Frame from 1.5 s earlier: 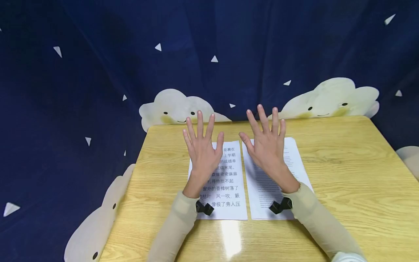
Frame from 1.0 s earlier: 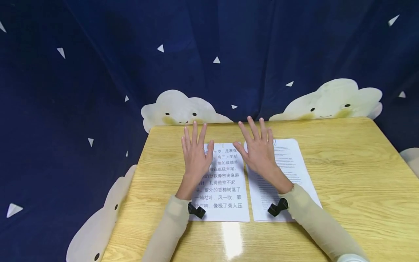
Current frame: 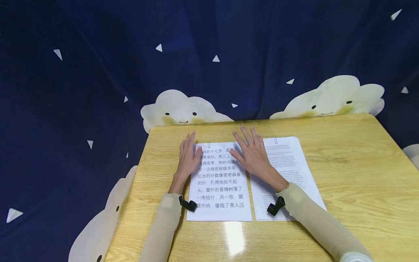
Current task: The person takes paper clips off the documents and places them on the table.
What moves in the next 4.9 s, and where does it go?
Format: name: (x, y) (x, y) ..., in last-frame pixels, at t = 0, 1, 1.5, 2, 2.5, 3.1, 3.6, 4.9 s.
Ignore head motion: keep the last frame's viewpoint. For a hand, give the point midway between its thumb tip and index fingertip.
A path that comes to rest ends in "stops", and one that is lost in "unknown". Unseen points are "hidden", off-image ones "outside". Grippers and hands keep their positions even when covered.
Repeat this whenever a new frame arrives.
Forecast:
document with large Chinese text: (219, 180) (221, 181) (220, 181) (218, 179) (218, 178) (220, 173) (223, 171) (239, 174)
yellow paper clip: (225, 144) (225, 144) (223, 144) (219, 142) (219, 142) (220, 134) (224, 129) (247, 126)
green paper clip: (209, 146) (209, 146) (206, 146) (203, 144) (204, 144) (203, 136) (206, 131) (222, 129)
left hand: (199, 139) (203, 148) (199, 146) (195, 147) (196, 147) (196, 141) (198, 136) (212, 135)
right hand: (234, 142) (236, 143) (238, 142) (238, 142) (239, 142) (243, 135) (252, 125) (262, 125)

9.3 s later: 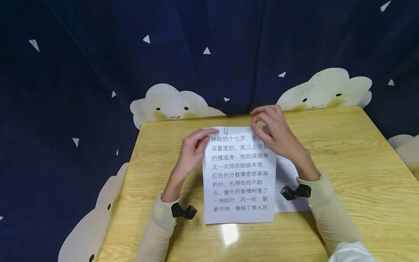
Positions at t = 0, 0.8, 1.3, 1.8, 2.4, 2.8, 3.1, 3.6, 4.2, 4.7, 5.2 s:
yellow paper clip: (249, 129) (250, 128) (248, 127) (249, 126) (251, 124) (257, 120) (262, 118) (269, 116) (279, 116) (287, 115) (295, 117)
right hand: (254, 128) (255, 127) (254, 126) (254, 126) (256, 124) (261, 121) (267, 119) (273, 117) (284, 115) (292, 113) (299, 115)

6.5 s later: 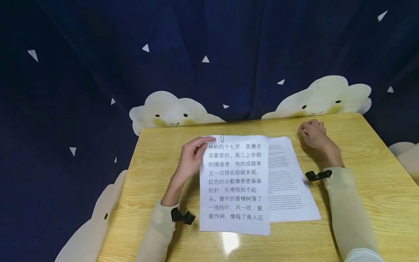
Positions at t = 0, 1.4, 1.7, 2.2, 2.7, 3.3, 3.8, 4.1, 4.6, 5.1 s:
right hand: (301, 131) (301, 131) (298, 133) (302, 129) (304, 117) (299, 111) (298, 110) (296, 110) (289, 112) (279, 117)

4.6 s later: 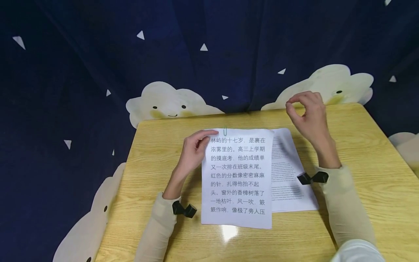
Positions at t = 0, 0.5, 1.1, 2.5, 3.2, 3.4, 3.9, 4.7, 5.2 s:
document with large Chinese text: (237, 178) (238, 179) (240, 181) (244, 185) (244, 187) stops
green paper clip: (225, 132) (226, 133) (229, 134) (234, 138) (237, 139) stops
left hand: (216, 136) (217, 136) (219, 138) (225, 141) (227, 142) stops
right hand: (290, 104) (280, 109) (262, 120) (245, 136) (242, 138) stops

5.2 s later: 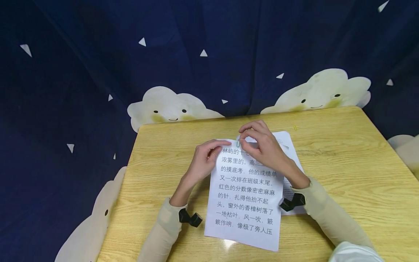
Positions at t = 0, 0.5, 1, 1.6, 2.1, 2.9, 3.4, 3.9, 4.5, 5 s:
document with large Chinese text: (245, 191) (245, 191) (244, 192) (243, 191) (243, 191) (241, 188) (239, 187) (238, 186) (237, 183) (235, 183)
green paper clip: (238, 142) (238, 141) (240, 140) (249, 131) (254, 129) (268, 120) (277, 117) (281, 117) (294, 116) (298, 123)
left hand: (228, 146) (228, 146) (228, 146) (226, 145) (226, 145) (223, 143) (221, 143) (220, 142) (218, 141) (217, 140)
right hand: (242, 141) (243, 141) (243, 139) (252, 133) (259, 129) (273, 120) (281, 115) (285, 115) (299, 114) (301, 120)

